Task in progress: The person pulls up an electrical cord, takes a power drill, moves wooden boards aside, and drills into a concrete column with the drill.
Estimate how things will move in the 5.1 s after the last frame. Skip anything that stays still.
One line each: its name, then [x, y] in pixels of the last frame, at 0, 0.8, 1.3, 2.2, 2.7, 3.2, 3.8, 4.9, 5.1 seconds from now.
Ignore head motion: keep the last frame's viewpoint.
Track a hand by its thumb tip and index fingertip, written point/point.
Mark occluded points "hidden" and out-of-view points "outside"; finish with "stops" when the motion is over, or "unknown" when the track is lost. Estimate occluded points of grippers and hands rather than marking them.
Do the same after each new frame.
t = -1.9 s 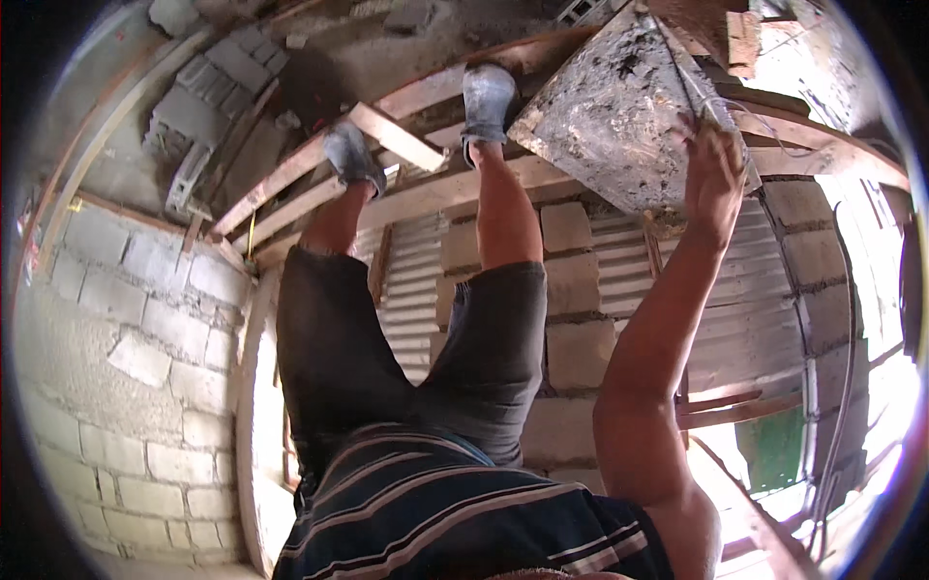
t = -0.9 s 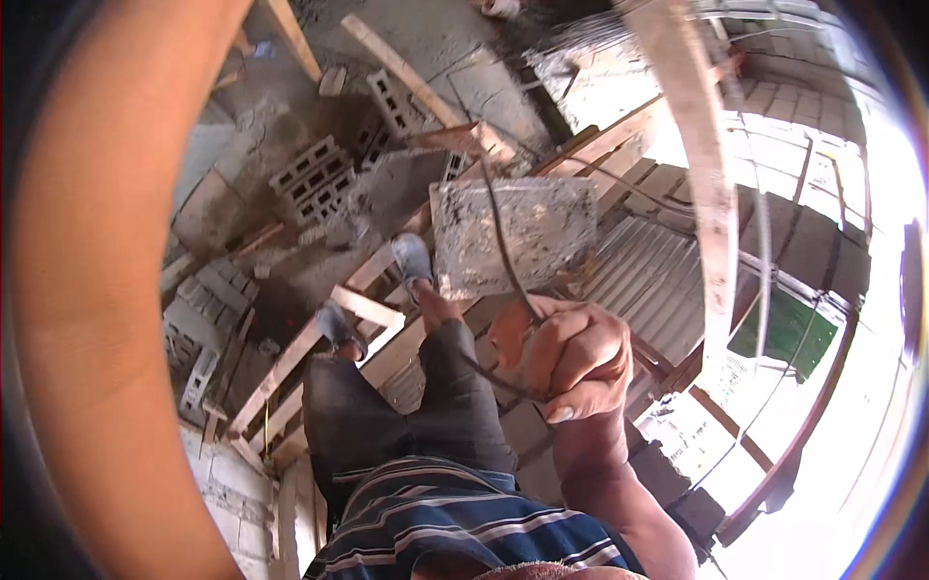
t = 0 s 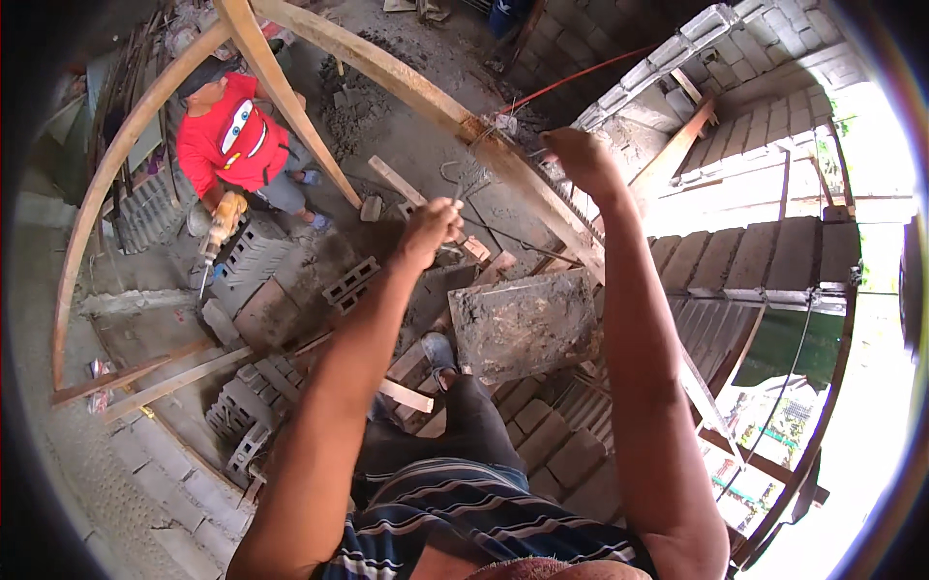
black extension cord with power strip: [464, 186] [576, 168] [706, 77] [301, 496] [301, 473] [328, 555] [366, 549] [314, 570] [327, 560]
yellow power drill: [224, 225] [224, 225] [224, 225] [224, 225] [224, 225] [216, 312] [257, 271] [278, 526] [267, 552]
left hand: [466, 205]/[472, 210] [464, 229]/[456, 215] unknown
right hand: [558, 148]/[555, 142] [685, 45]/[666, 30] unknown

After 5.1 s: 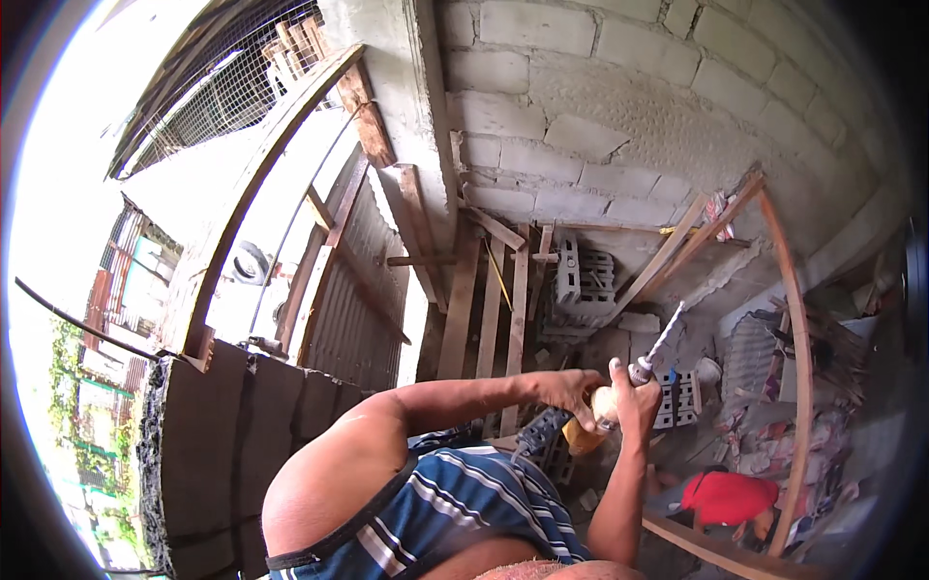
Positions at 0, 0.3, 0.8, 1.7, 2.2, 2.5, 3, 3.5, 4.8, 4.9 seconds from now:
black extension cord with power strip: [540, 431] [563, 459] [553, 450] [499, 371] [473, 366] [520, 403] [554, 427] [521, 377] [503, 358] [503, 359]
yellow power drill: [601, 409] [613, 392] [572, 382] [517, 308] [495, 312] [541, 363] [566, 388] [534, 321] [518, 310] [520, 311]
left hand: [592, 424]/[605, 385] [612, 431]/[610, 375] [608, 399]/[607, 370] [542, 279]/[566, 291] [520, 282]/[541, 293] [589, 346]/[606, 341] [634, 406]/[640, 398] [590, 320]/[597, 326] [550, 298]/[554, 299] [547, 298]/[553, 299]
right hand: [618, 360]/[625, 375] [605, 348]/[624, 361] [629, 378]/[637, 375] [700, 448]/[684, 431] [738, 535]/[735, 528] [690, 411]/[687, 405] [697, 396]/[690, 394] [711, 504]/[707, 501] unknown

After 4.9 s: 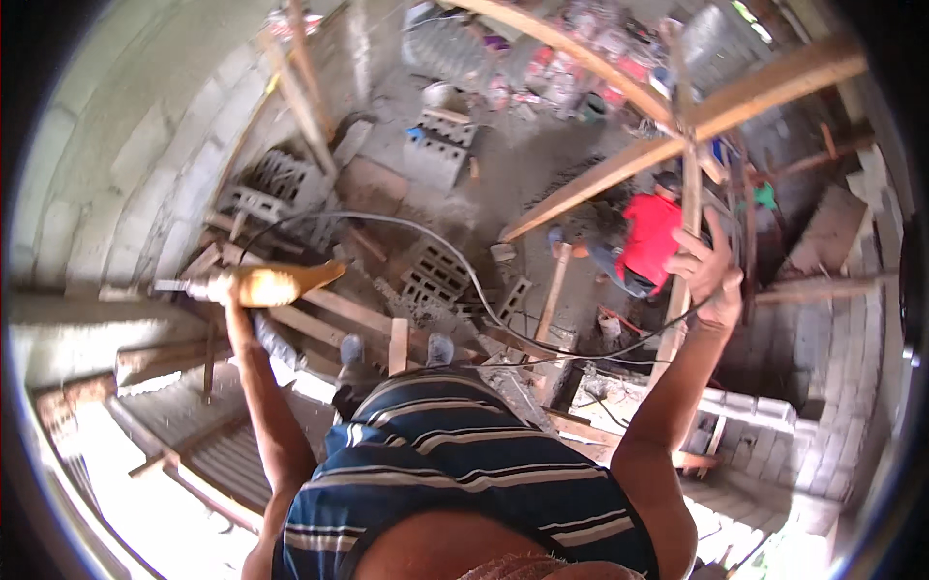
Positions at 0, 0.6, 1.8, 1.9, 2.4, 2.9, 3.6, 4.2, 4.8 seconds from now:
black extension cord with power strip: [279, 345] [329, 323] [360, 242] [361, 247] [316, 269] [327, 266] [341, 260] [467, 248] [570, 369]
yellow power drill: [264, 286] [305, 261] [327, 315] [328, 320] [353, 334] [367, 336] [377, 333] [411, 320] [328, 277]
left hand: [228, 282]/[238, 270] [289, 247]/[291, 239] [300, 308]/[309, 251] [300, 315]/[320, 258] [336, 332]/[358, 284] [370, 336]/[372, 279] [378, 323]/[382, 280] [409, 308]/[426, 246] [304, 254]/[311, 243]
right hand: [741, 261]/[710, 208] [659, 221]/[652, 194] [392, 247]/[403, 245] [392, 249]/[402, 252] [421, 254]/[426, 246] [425, 275]/[433, 267] [425, 288]/[435, 286] [502, 289]/[512, 281] [581, 380]/[581, 378]

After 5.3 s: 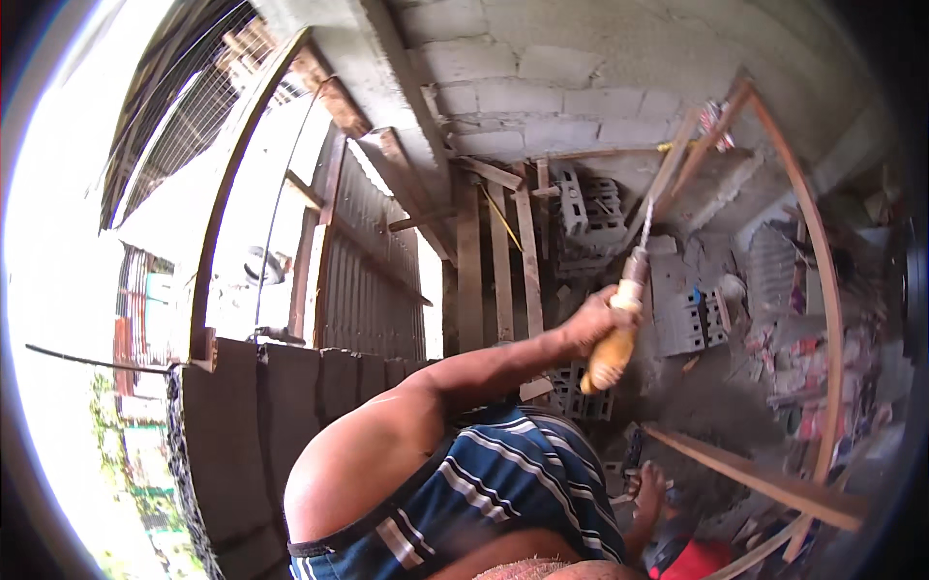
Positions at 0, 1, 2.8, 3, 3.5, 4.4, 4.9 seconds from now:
yellow power drill: [614, 336] [638, 491] [621, 484] hidden hidden [409, 443] [394, 365]
left hand: [638, 321]/[640, 297] [547, 333]/[554, 327] [358, 287]/[351, 270] [411, 451]/[410, 451] [412, 448]/[412, 442] [405, 450]/[406, 438] [395, 354]/[402, 335]
right hand: [648, 463]/[643, 464] [642, 492]/[645, 493] [616, 488]/[619, 488] [630, 483]/[633, 483] [614, 500]/[617, 501] [643, 513]/[645, 512] [629, 460]/[632, 460]

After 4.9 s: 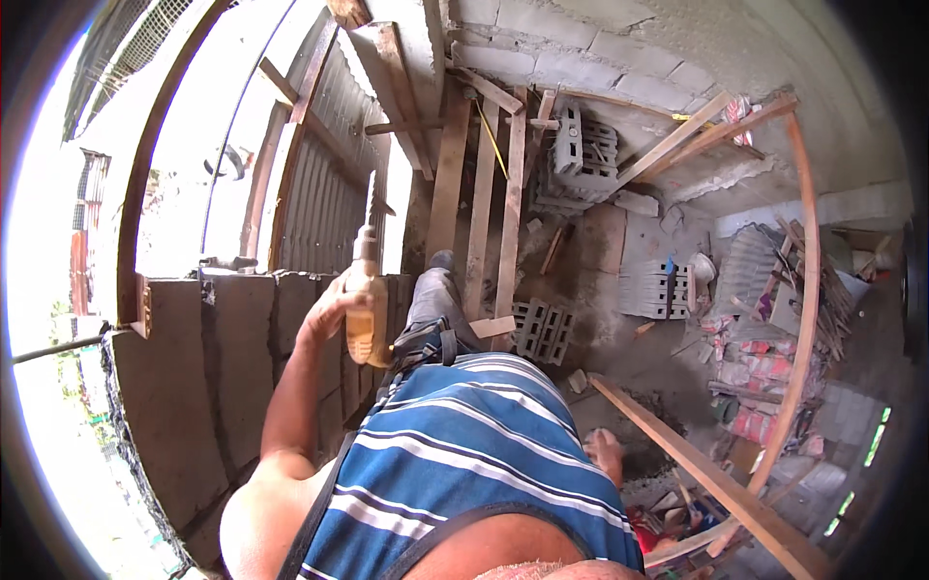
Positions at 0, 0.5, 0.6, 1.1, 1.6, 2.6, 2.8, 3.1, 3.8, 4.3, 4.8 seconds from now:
yellow power drill: [364, 309] [336, 219] [325, 201] [311, 133] [341, 71] [381, 62] [401, 44] [379, 12] outside outside [416, 6]
pair of weathered wooden boards: [138, 145] [138, 145] [138, 145] [138, 145] [138, 145] [138, 145] [138, 145] [138, 145] [138, 145] [195, 75] [185, 59]
left hand: [367, 298]/[374, 271] [346, 199]/[368, 191] [333, 183]/[358, 177] [317, 108]/[338, 93] [324, 49]/[309, 74] outside/[285, 4] [325, 20]/[314, 17] [390, 30]/[358, 14] [270, 18]/[264, 25] [156, 74]/[158, 88] [140, 69]/[143, 80]
right hand: [595, 429]/[596, 427] [606, 216]/[615, 210] [559, 165]/[568, 159] [365, 101]/[359, 110] [345, 35]/[330, 57] [384, 15]/[373, 30] outside/[402, 11] outside outside outside outside

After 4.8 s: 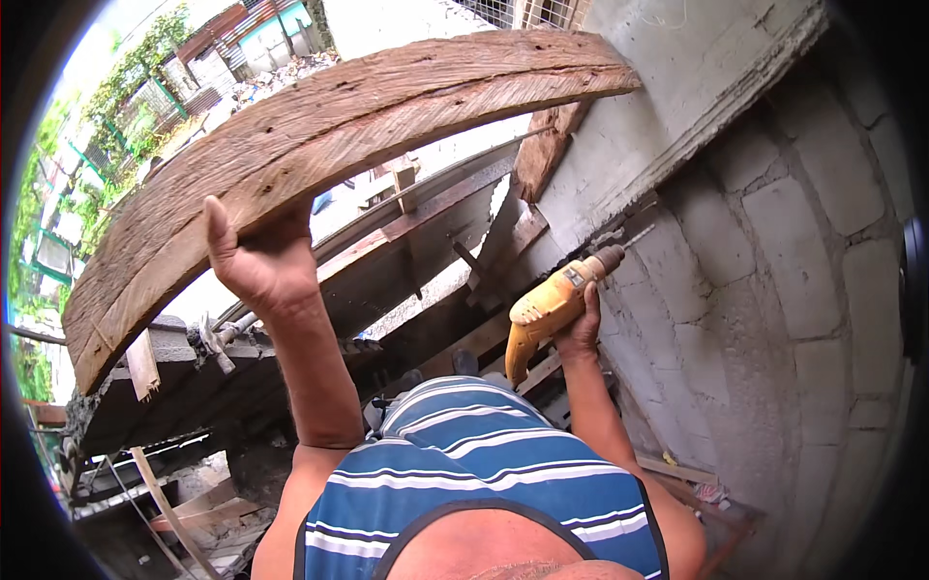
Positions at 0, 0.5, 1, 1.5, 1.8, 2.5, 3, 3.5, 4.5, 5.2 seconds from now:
yellow power drill: [553, 299] [600, 321] [620, 362] [623, 398] [618, 425] [598, 446] [584, 428] [578, 347] [469, 103] [466, 85]
pair of weathered wooden boards: [312, 145] [362, 213] [372, 269] [535, 222] [606, 278] [601, 283] [600, 275] [606, 264] stops
left hand: [210, 203]/[234, 164] [248, 282]/[253, 231] [437, 308]/[423, 267] [533, 318]/[537, 304] [563, 319]/[569, 305] [561, 313]/[570, 298] [571, 296]/[569, 279] [526, 346]/[545, 344] [463, 147]/[472, 146] [457, 112]/[472, 111]
right hand: [597, 282]/[573, 266] [642, 314]/[622, 294] [659, 364]/[647, 344] [658, 404]/[650, 384] [650, 432]/[641, 412] [629, 452]/[616, 434] [620, 433]/[604, 417] [616, 352]/[600, 334] [503, 68]/[482, 74] [493, 56]/[480, 70]

